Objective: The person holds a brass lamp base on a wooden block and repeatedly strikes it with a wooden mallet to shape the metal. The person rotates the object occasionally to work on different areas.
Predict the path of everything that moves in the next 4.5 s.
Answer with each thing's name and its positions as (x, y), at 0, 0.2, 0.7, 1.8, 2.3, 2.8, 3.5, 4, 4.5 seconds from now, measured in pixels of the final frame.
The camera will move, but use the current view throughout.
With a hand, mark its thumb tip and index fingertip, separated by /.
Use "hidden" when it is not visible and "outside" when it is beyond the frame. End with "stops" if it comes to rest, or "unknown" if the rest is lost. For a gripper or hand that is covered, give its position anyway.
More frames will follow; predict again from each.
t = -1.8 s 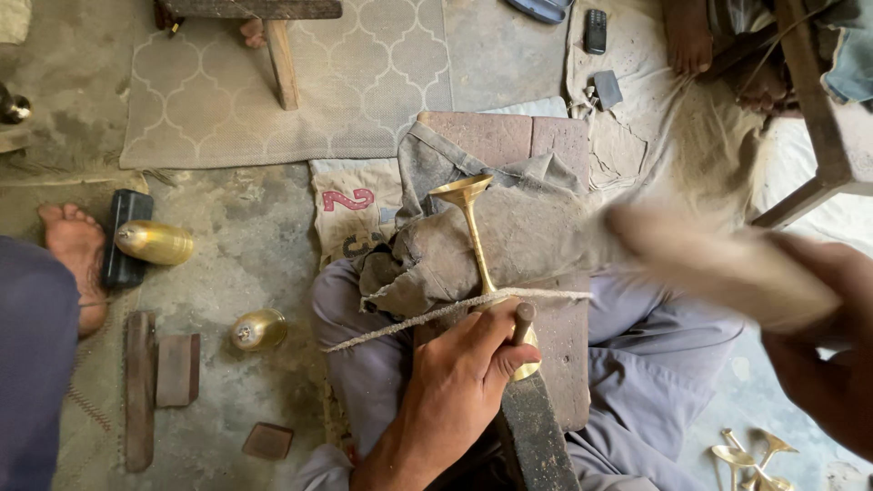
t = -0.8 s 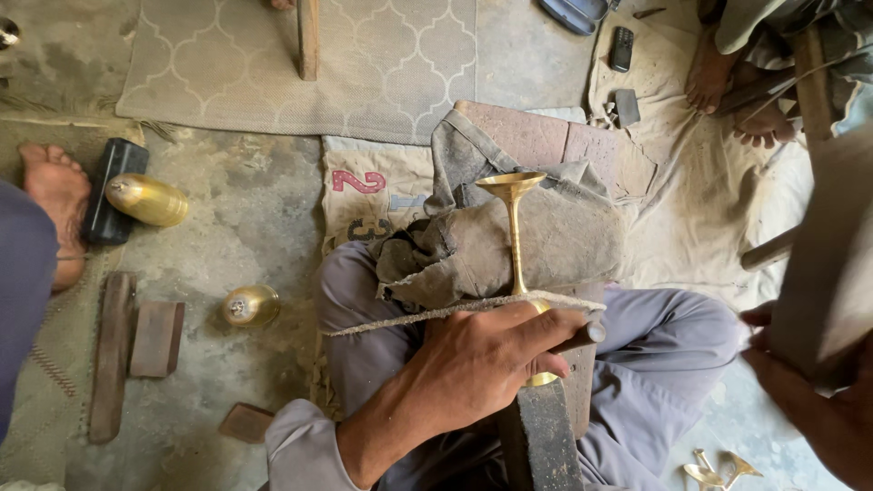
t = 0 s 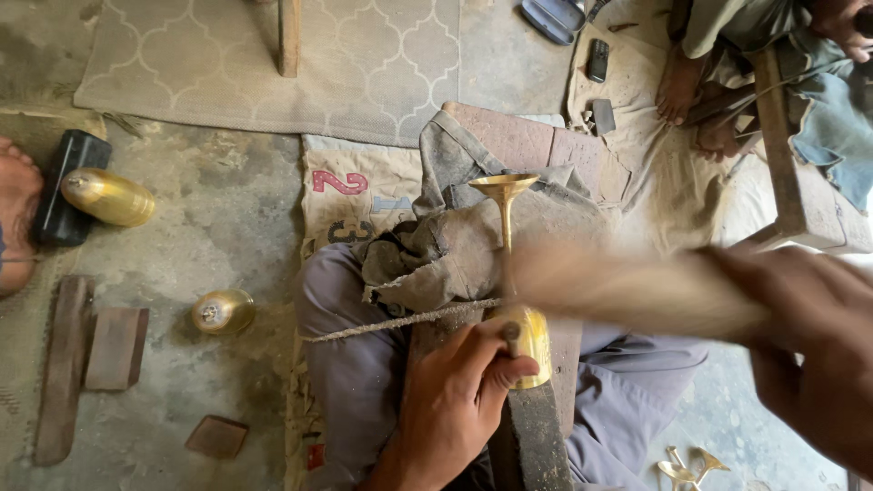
wooden mallet stick: (655, 293) (617, 310) (593, 313) (661, 313) (754, 292) (806, 292) (621, 306) (607, 303) (611, 290)
small metal chisel: (511, 338) (491, 347) hidden (527, 303) (602, 329) (593, 323) hidden hidden hidden
long-stemmed brass goblet: (509, 284) (505, 274) (507, 279) (509, 271) (518, 280) (517, 280) (506, 278) (502, 280) (497, 234)
left hand: (533, 362)/(515, 330) (520, 354)/(497, 346) (517, 356)/(493, 347) (551, 335)/(537, 297) (569, 348)/(609, 309) (567, 337)/(596, 311) (520, 356)/(494, 348) (519, 355)/(490, 342) (527, 344)/(500, 332)
right hand: (748, 304)/(706, 245) (734, 309)/(669, 249) (714, 297)/(643, 230) (716, 361)/(705, 300) (734, 350)/(746, 293) (759, 344)/(762, 301) (728, 301)/(687, 257) (722, 278)/(681, 222) (727, 299)/(703, 242)

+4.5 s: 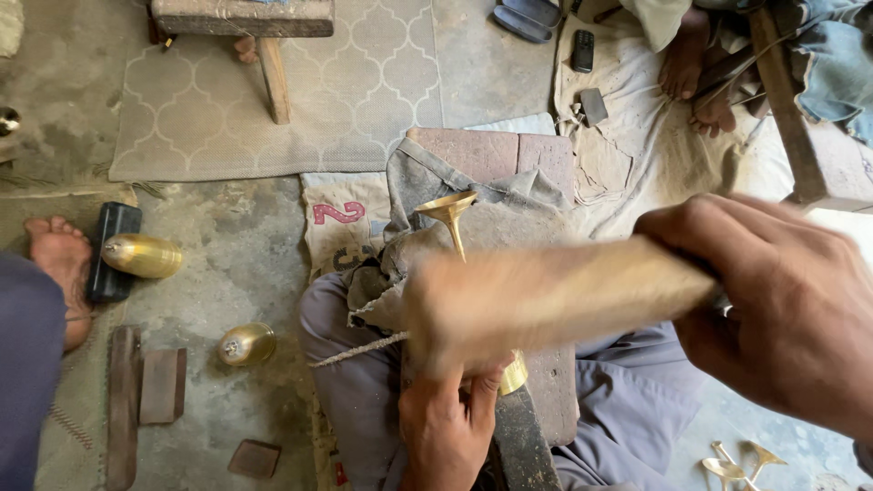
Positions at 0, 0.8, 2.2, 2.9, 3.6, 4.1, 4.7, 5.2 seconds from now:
wooden mallet stick: (573, 293) (723, 327) (665, 173) (609, 213) (592, 194) (558, 304) (545, 300) (539, 281)
small metal chisel: hidden (516, 342) (528, 347) (514, 346) (507, 347) (506, 354) (500, 350) (490, 337)
long-stemmed brass goblet: (461, 252) (483, 306) (487, 305) (481, 306) (477, 306) (475, 294) (470, 286) (465, 256)
left hand: (501, 355)/(478, 346) (542, 364)/(525, 325) (543, 373)/(534, 340) (533, 368)/(522, 340) (521, 368)/(518, 341) (522, 366)/(516, 337) (516, 361)/(508, 333) (517, 360)/(516, 327)
right hand: (692, 288)/(654, 233) (697, 369)/(714, 368) (644, 324)/(629, 289) (643, 324)/(636, 291) (655, 313)/(624, 277) (660, 299)/(633, 268) (633, 294)/(613, 262) (637, 271)/(617, 253)

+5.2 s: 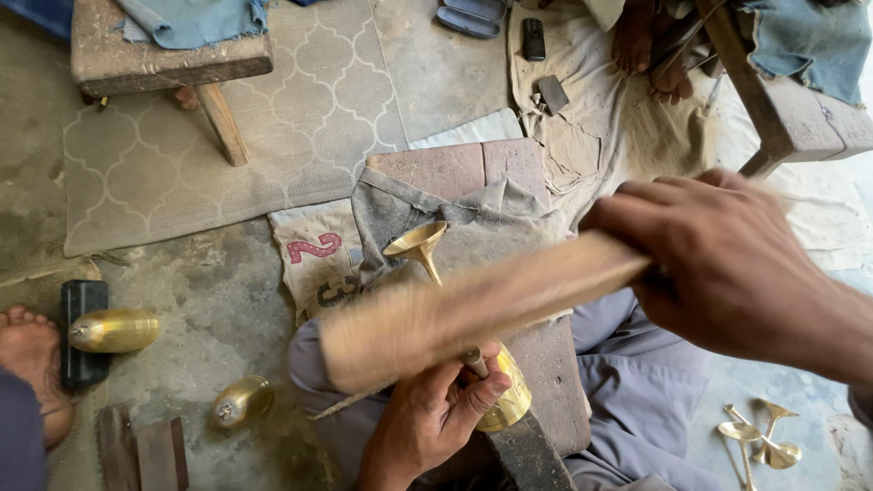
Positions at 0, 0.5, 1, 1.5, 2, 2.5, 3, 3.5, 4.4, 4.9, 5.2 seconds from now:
wooden mallet stick: (518, 295) (545, 280) (505, 169) (491, 255) (517, 280) (519, 243) (557, 309) (557, 316) (575, 318) (539, 322) (541, 317)
small metal chisel: (476, 363) (467, 358) (460, 363) (463, 360) (469, 367) (476, 363) (494, 375) (499, 374) (511, 379) stops
long-stemmed brass goblet: (438, 281) (439, 275) (464, 321) (469, 321) (477, 328) (478, 320) (477, 296) (480, 298) (493, 301) (493, 293) (494, 270)
left hand: (508, 384)/(501, 347) (493, 377)/(489, 357) (492, 371)/(478, 346) (495, 373)/(482, 352) (499, 380)/(484, 357) (503, 375)/(492, 351) (513, 382)/(504, 361) (518, 383)/(508, 373) (522, 389)/(518, 373) (527, 394)/(527, 363) (535, 392)/(534, 361)
right hand: (616, 272)/(593, 255) (665, 266)/(641, 241) (587, 325)/(564, 233) (617, 265)/(603, 220) (643, 266)/(621, 235) (634, 279)/(624, 238) (661, 273)/(641, 251) (661, 286)/(636, 260) (679, 291)/(653, 255) (676, 291)/(640, 260) (670, 291)/(643, 264)

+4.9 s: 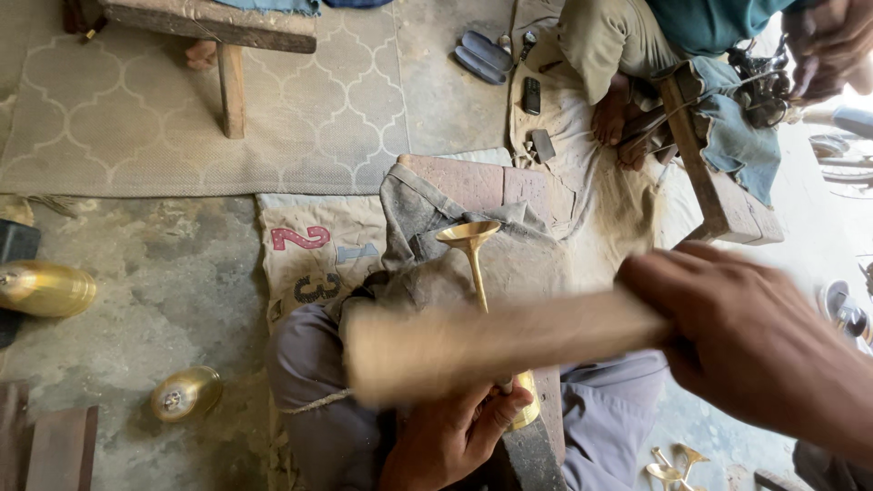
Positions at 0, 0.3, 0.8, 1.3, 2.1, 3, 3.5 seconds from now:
wooden mallet stick: (532, 338) (532, 335) (536, 354) (535, 341) (561, 284) (623, 287) (596, 292)
small metal chisel: (505, 387) (503, 389) (501, 392) (498, 395) (497, 394) (424, 406) (355, 421)
long-stemmed brass goblet: (484, 308) (483, 288) (490, 313) (485, 320) (513, 360) (447, 325) (409, 318)
left hand: (521, 405)/(519, 376) (521, 406)/(519, 378) (523, 411)/(518, 375) (520, 405)/(507, 375) (523, 410)/(517, 381) (447, 415)/(442, 396) (379, 434)/(365, 416)
right hand: (659, 321)/(635, 289) (652, 321)/(633, 295) (666, 331)/(643, 297) (634, 316)/(607, 292) (640, 327)/(625, 302) (636, 326)/(641, 295) (564, 333)/(578, 323)

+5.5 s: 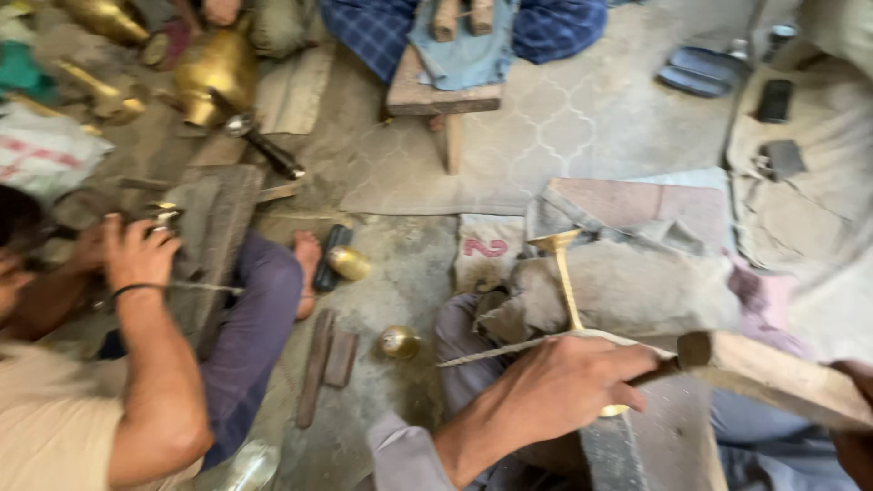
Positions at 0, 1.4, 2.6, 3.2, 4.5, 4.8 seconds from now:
wooden mallet stick: (777, 379) (814, 351) outside outside (832, 332) (707, 255)
small metal chisel: (657, 371) (648, 368) (645, 362) (651, 367) (566, 361) (553, 371)
long-stemmed brass goblet: (577, 326) (575, 330) (582, 330) (588, 330) (592, 326) (599, 325)
left hand: (647, 400)/(653, 362) (631, 400)/(638, 356) (626, 391)/(633, 354) (618, 392)/(633, 359) (592, 375)/(583, 360) (584, 384)/(569, 364)
right hand: (806, 400)/(835, 362) (827, 380)/(842, 348) (848, 342)/outside outside outside (752, 374)/(769, 262)

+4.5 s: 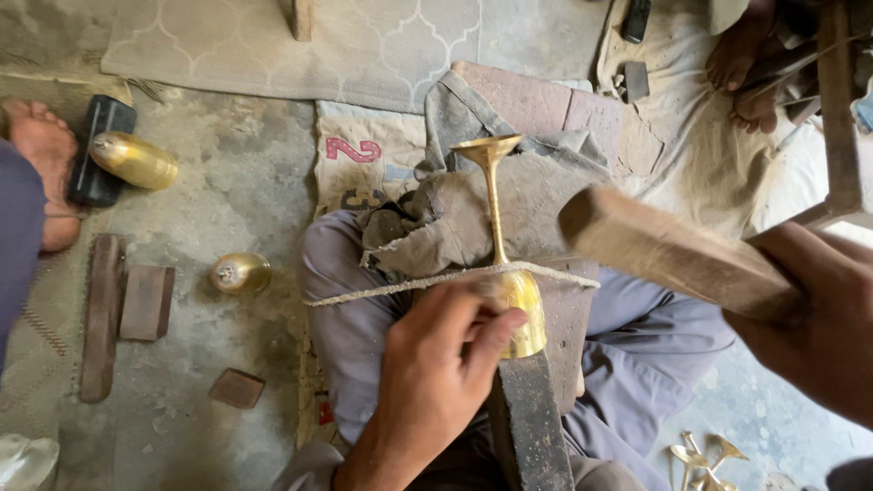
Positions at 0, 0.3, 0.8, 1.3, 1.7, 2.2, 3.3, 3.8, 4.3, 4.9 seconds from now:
wooden mallet stick: (689, 259) (642, 182) (443, 261) (486, 277) (480, 282) (524, 292) (454, 284) (502, 294) (477, 307) (514, 322)
small metal chisel: (491, 300) (467, 310) (473, 316) hidden hidden hidden hidden hidden hidden hidden
long-stemmed brass goblet: (501, 255) (502, 254) (495, 208) (490, 228) (496, 232) (497, 249) (496, 231) (496, 247) stops
left hand: (524, 316)/(508, 298) (506, 324)/(482, 300) (504, 322)/(486, 306) (505, 331)/(492, 318) (502, 327)/(485, 319) (504, 334)/(485, 320) (496, 330)/(478, 323) (498, 330)/(476, 326) (495, 339)/(469, 329) (499, 350)/(475, 334)
right hand: (725, 299)/(753, 272) (663, 304)/(701, 193) (619, 276)/(564, 196) (648, 280)/(596, 220) (650, 274)/(593, 206) (648, 282)/(603, 230) (643, 279)/(599, 209) (653, 277)/(599, 227) (657, 294)/(592, 239) (634, 321)/(600, 258)

